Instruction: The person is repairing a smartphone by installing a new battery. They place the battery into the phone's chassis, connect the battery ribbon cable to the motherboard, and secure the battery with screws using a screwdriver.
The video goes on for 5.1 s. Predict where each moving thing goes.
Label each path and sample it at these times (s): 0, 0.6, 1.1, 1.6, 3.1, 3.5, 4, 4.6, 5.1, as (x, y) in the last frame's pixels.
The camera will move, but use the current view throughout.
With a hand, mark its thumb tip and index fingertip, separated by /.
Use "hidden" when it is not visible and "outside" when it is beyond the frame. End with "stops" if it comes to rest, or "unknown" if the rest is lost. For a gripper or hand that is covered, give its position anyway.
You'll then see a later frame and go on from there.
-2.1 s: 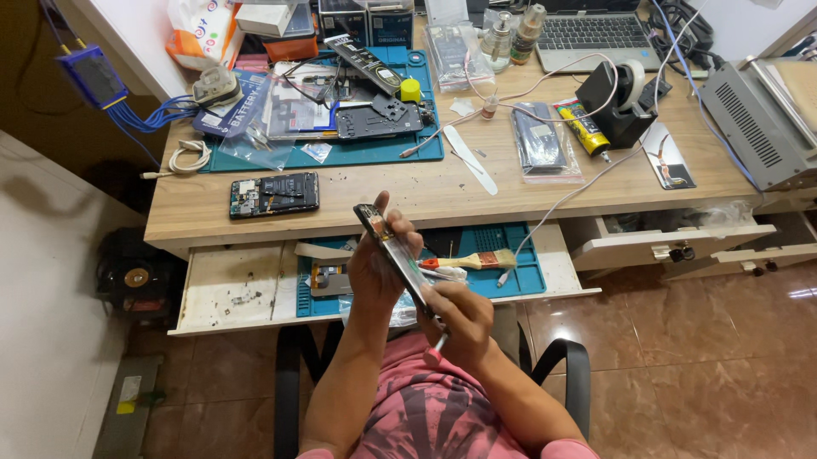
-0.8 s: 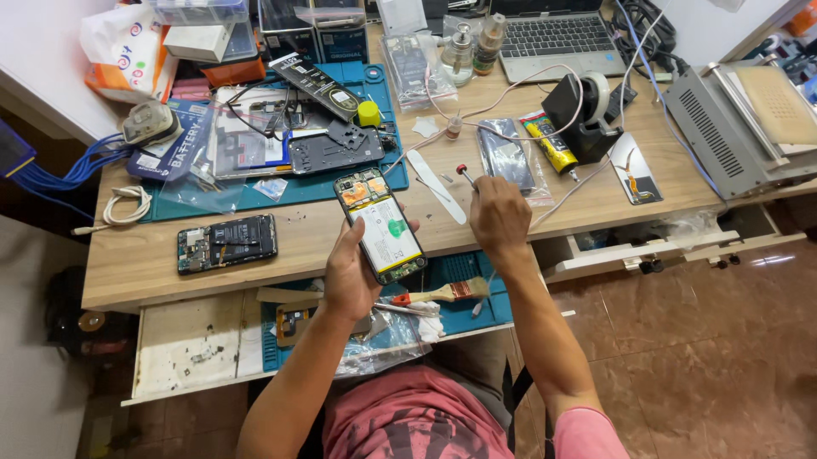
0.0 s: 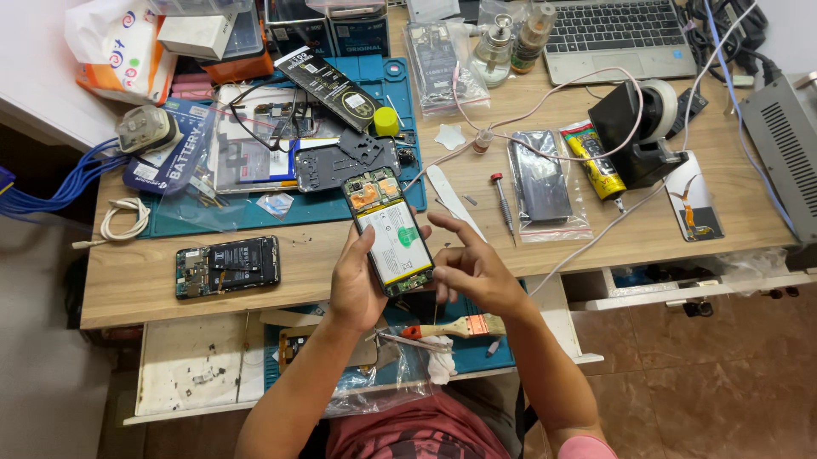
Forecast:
opened smartphone with white battery: (389, 232) (390, 230) (414, 260) (423, 274) (383, 277) (360, 277) (340, 291) (292, 282) (330, 289)
left hand: (371, 228)/(385, 199) (377, 227)/(386, 201) (417, 271)/(419, 245) (425, 283)/(433, 262) (385, 301)/(378, 274) (348, 293)/(347, 274) (335, 305)/(328, 275) (284, 292)/(279, 275) (323, 299)/(328, 283)
right hand: (436, 273)/(430, 219) (426, 272)/(423, 216) (442, 245)/(439, 201) (432, 245)/(437, 199) (423, 279)/(417, 237) (395, 212)/(389, 200) (352, 153)/(372, 132) (357, 154)/(351, 144) (358, 272)/(349, 271)

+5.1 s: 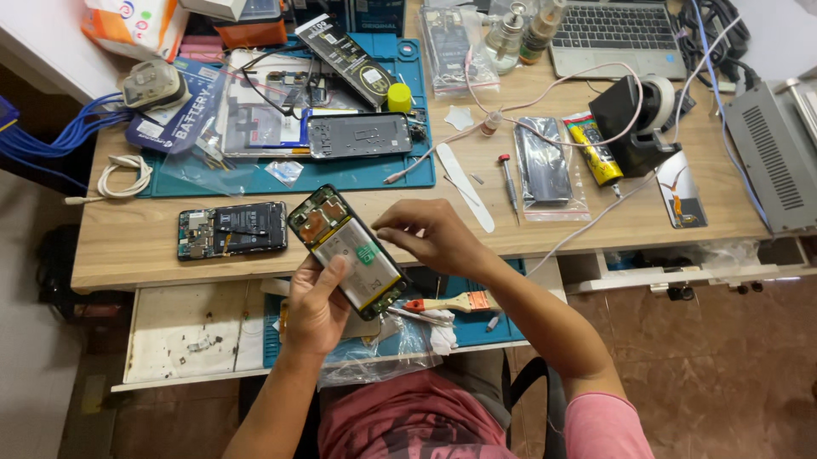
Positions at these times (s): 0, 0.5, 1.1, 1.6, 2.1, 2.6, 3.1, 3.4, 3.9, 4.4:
opened smartphone with white battery: (347, 251) (291, 267) (218, 284) (227, 308) (240, 307) (262, 311) (265, 305) (297, 302) (349, 300) (402, 325)
paintbrush with red-tipped handle: (456, 303) (434, 301) (488, 266) (474, 226) (448, 304) stops
black screen protector package: (345, 59) (345, 59) (345, 59) (345, 59) (345, 59) (326, 48) (326, 69) (401, 229) (401, 238) (401, 238)
left hand: (340, 260)/(345, 246) (279, 275)/(279, 256) (206, 295)/(201, 268) (215, 316)/(212, 296) (231, 315)/(227, 296) (255, 324)/(253, 299) (259, 319)/(256, 293) (290, 316)/(287, 288) (344, 311)/(346, 297) (401, 327)/(402, 318)
right hand: (378, 233)/(371, 230) (455, 315)/(452, 301) (478, 278)/(469, 270) (463, 237)/(453, 231) (440, 310)/(447, 287) (339, 93)/(355, 74) (376, 87)/(356, 74) (426, 235)/(415, 226) (444, 263)/(427, 243) (424, 289)/(407, 271)

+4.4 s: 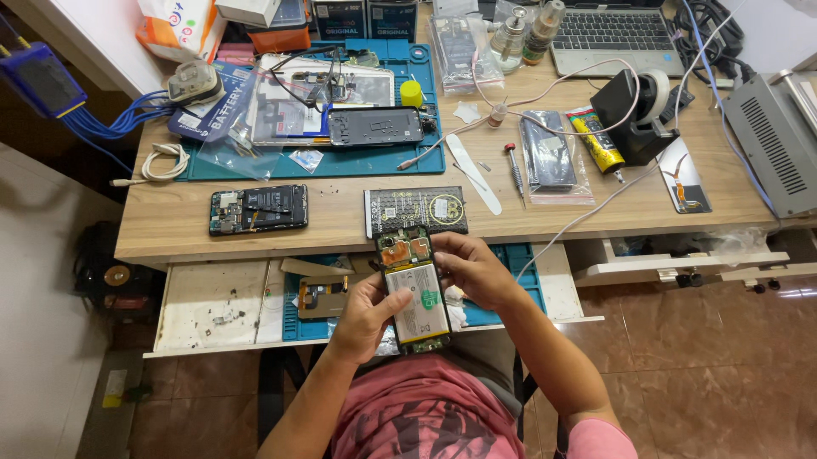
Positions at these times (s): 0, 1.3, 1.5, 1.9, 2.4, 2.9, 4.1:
opened smartphone with white battery: (414, 289) (413, 292) (413, 294) (419, 303) (423, 310) (425, 308) (430, 313)
black motherboard cover plate: hidden (427, 244) (424, 239) (425, 239) (413, 275) (423, 265) (428, 269)
left hand: (413, 287)/(414, 280) (410, 287)/(402, 252) (403, 285)/(384, 239) (410, 291)/(392, 236) (408, 300)/(398, 245) (399, 281)/(403, 238) (401, 263)/(412, 246)
right hand: (435, 257)/(419, 243) (443, 247)/(451, 214) (434, 253)/(433, 215) (430, 266)/(437, 217) (417, 299)/(411, 258) (432, 280)/(422, 243) (445, 265)/(435, 255)

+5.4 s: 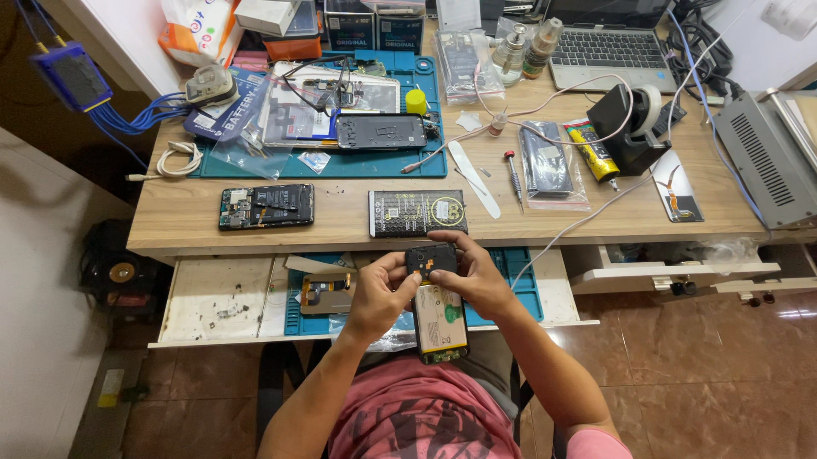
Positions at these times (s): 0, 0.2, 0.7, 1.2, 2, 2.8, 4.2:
opened smartphone with white battery: (437, 303) (436, 305) (435, 308) (435, 322) (421, 303) (426, 260) (363, 258)
black motherboard cover plate: (431, 261) (431, 262) (432, 267) (427, 278) (419, 259) (399, 239) (329, 238)
left hand: (420, 278)/(426, 259) (419, 279)/(424, 259) (420, 282)/(427, 263) (414, 259)/(420, 276) (411, 267)/(412, 277) (405, 252)/(407, 252) (358, 261)/(371, 244)
right hand: (430, 274)/(428, 233) (428, 276)/(426, 236) (445, 253)/(441, 259) (430, 264)/(430, 270) (459, 234)/(434, 254) (423, 287)/(414, 246) (388, 128)/(380, 125)

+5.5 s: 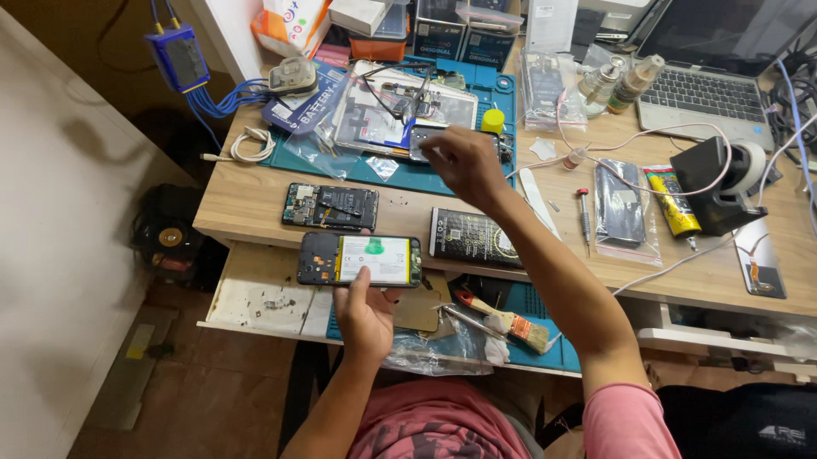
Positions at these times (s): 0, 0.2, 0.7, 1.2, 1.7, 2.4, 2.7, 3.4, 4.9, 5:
opened smartphone with white battery: (360, 260) (344, 264) (353, 282) (356, 291) (385, 299) (441, 350) (442, 350) (442, 352) (454, 353) (455, 354)
black motherboard cover plate: (318, 259) (302, 273) (312, 302) (319, 314) (355, 329) (436, 397) (436, 396) (438, 397) (453, 392) (453, 387)
small black bottom cover strip: hidden (416, 235) (416, 261) (408, 259) (428, 253) (443, 292) (440, 292) (447, 298) (455, 309) (455, 312)
left hand: (366, 272)/(360, 252) (353, 270)/(333, 246) (369, 290)/(343, 278) (375, 298)/(349, 282) (427, 331)/(433, 306) (425, 301)/(436, 296) (426, 299)/(438, 296) (426, 294)/(440, 302) (449, 313)/(447, 313) (456, 321)/(449, 317)
right hand: (428, 150)/(419, 147) (429, 241)/(410, 234) (420, 263)/(417, 245) (412, 263)/(410, 250) (434, 261)/(423, 243) (452, 296)/(447, 285) (450, 296)/(444, 289) (466, 302)/(460, 291) (472, 305)/(459, 300) (476, 310)/(465, 304)

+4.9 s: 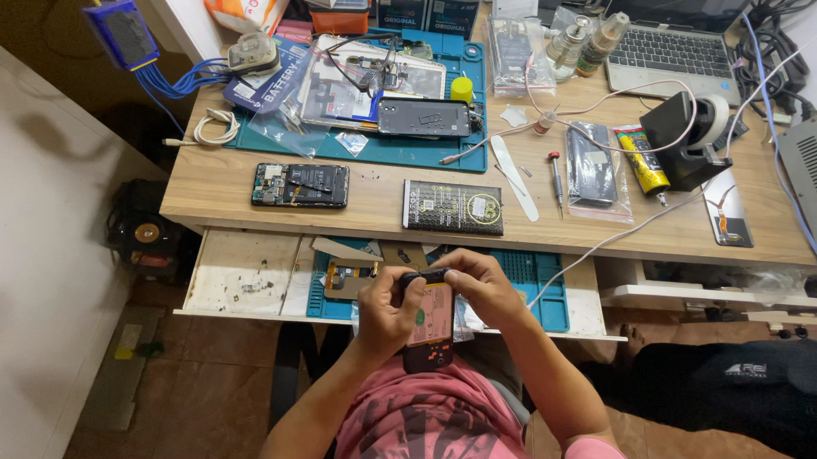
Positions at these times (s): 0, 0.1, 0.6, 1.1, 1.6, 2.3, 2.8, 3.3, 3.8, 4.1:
opened smartphone with white battery: (429, 320) (429, 321) (431, 317) (436, 323) (439, 328) (438, 329) (442, 331) (443, 330) (448, 320) (446, 322)
black motherboard cover plate: (429, 357) (429, 353) (433, 355) (437, 358) (450, 368) (446, 369) (449, 369) (456, 367) (476, 353) (474, 354)
left hand: (421, 280)/(420, 281) (428, 287)/(422, 284) (432, 299)/(423, 289) (424, 292)/(418, 285) (432, 280)/(429, 271) (430, 275)/(433, 270) (439, 279)/(438, 274) (434, 276)/(433, 276) (420, 263)/(426, 263) (429, 265)/(432, 269)
right hand: (444, 272)/(432, 269) (449, 276)/(439, 272) (448, 283)/(438, 278) (451, 280)/(446, 281) (446, 273)/(443, 276) (446, 272)/(439, 258) (444, 277)/(437, 265) (443, 274)/(434, 260) (441, 295)/(429, 269) (442, 299)/(430, 275)

